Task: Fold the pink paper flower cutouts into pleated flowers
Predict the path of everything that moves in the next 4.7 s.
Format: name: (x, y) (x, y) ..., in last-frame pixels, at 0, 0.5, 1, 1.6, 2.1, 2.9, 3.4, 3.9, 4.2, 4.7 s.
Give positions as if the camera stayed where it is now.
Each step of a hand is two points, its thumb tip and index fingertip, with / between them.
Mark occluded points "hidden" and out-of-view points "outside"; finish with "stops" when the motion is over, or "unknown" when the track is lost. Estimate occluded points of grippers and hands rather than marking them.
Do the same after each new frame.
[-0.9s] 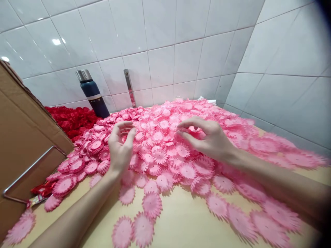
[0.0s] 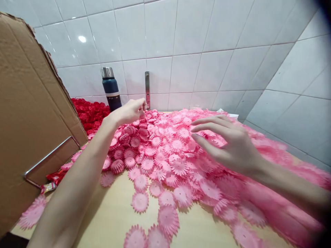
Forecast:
stack of pink paper flower cutouts: hidden (144, 115) (157, 116) (171, 105) (180, 99) (209, 111) (222, 139) (215, 137) (217, 140) (218, 147)
left hand: (142, 114)/(146, 114) (140, 117)/(148, 119) (164, 113)/(168, 112) (174, 105)/(174, 106) (182, 104)/(181, 91) (210, 110)/(201, 116) (226, 144)/(228, 133) (216, 149)/(220, 130) (215, 149)/(218, 135) (219, 158)/(227, 141)

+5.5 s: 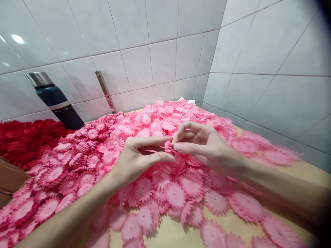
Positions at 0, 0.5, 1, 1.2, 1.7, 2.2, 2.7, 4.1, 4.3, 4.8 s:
left hand: (174, 159)/(176, 139) (173, 162)/(176, 138) (175, 156)/(166, 156) (171, 150)/(170, 155) (170, 152)/(172, 157) (168, 146)/(171, 151) (169, 146)/(170, 155) (165, 139)/(166, 147) (168, 142)/(169, 150) (169, 139)/(162, 150)
right hand: (178, 151)/(179, 139) (176, 158)/(176, 145) (176, 158)/(180, 146) (177, 155)/(180, 146) (177, 149)/(177, 146) (172, 153)/(170, 153) (174, 152)/(181, 158) (179, 142)/(183, 146) (178, 144)/(180, 147) (174, 146)/(176, 149)

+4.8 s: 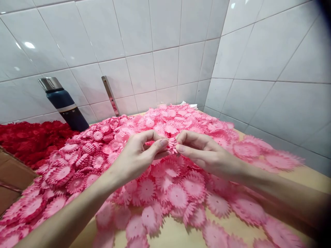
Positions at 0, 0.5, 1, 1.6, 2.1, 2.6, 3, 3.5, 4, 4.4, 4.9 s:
stack of pink paper flower cutouts: (172, 145) (172, 144) (171, 144) (172, 144) (171, 148) (172, 147) (171, 144) (169, 136) (132, 145) (123, 160) (118, 157)
left hand: (173, 141)/(167, 151) (166, 138)/(161, 149) (181, 154)/(171, 153) (171, 150)/(168, 154) (168, 148)/(164, 160) (172, 147)/(160, 161) (168, 136)/(155, 153) (163, 131)/(154, 150) (132, 145)/(136, 157) (123, 153)/(129, 166) (111, 153)/(114, 170)
right hand: (178, 148)/(179, 151) (179, 144)/(181, 147) (176, 148)/(178, 154) (177, 148)/(176, 153) (177, 151)/(176, 155) (175, 152)/(174, 156) (179, 144)/(181, 151) (178, 138)/(181, 146) (135, 144)/(145, 152) (123, 158)/(137, 160) (122, 151)/(134, 156)

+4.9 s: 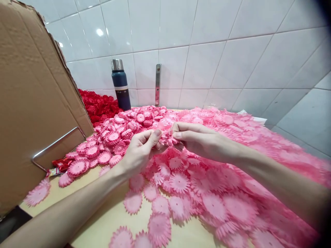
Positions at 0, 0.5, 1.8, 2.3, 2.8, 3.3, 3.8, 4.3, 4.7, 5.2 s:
stack of pink paper flower cutouts: (167, 138) (170, 137) (168, 139) (171, 142) (155, 127) (167, 137) (164, 141) (165, 142) stops
left hand: (163, 133)/(159, 148) (163, 132)/(159, 148) (170, 141)/(160, 155) (169, 144)/(161, 158) (153, 125)/(159, 134) (173, 145)/(171, 143) (167, 140)/(164, 149) (168, 141)/(162, 155) (173, 146)/(170, 149) (170, 145)/(171, 144)
right hand: (173, 135)/(181, 144) (181, 134)/(192, 143) (164, 148)/(182, 151) (177, 146)/(192, 150) (192, 126)/(227, 125) (171, 141)/(173, 150) (168, 146)/(167, 153) (167, 148)/(167, 150) (175, 139)/(177, 145) (178, 132)/(185, 140)

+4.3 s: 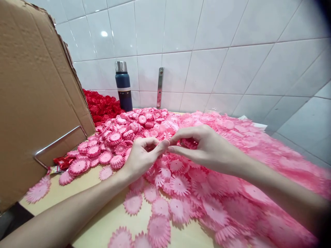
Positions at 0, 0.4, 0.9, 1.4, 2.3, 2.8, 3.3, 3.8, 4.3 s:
left hand: (169, 143)/(163, 156) (175, 148)/(172, 150) (172, 147)/(172, 146) (167, 140)/(161, 152) (168, 142)/(162, 157) (172, 146)/(169, 153) (168, 142)/(166, 146) (167, 141)/(163, 152) (172, 146)/(171, 150)
right hand: (169, 149)/(168, 152) (177, 141)/(178, 147) (180, 134)/(187, 142) (170, 149)/(173, 157) (170, 148)/(170, 149) (176, 140)/(179, 144) (177, 141)/(179, 146) (167, 148)/(163, 148) (172, 145)/(170, 148)

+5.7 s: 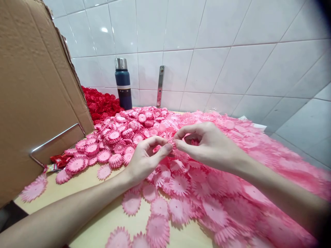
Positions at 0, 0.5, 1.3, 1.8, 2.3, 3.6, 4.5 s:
stack of pink paper flower cutouts: (171, 144) (171, 143) (168, 139) (164, 143) (166, 144) (163, 145) (169, 138)
left hand: (172, 147)/(171, 149) (170, 144)/(169, 148) (167, 141)/(172, 145) (166, 142)/(166, 151) (172, 147)/(169, 154) (167, 149)/(171, 143) (167, 139)/(171, 147)
right hand: (177, 144)/(175, 151) (180, 141)/(180, 146) (173, 140)/(172, 139) (169, 146)/(167, 147) (172, 149)/(164, 153) (194, 129)/(187, 116) (176, 143)/(176, 137)

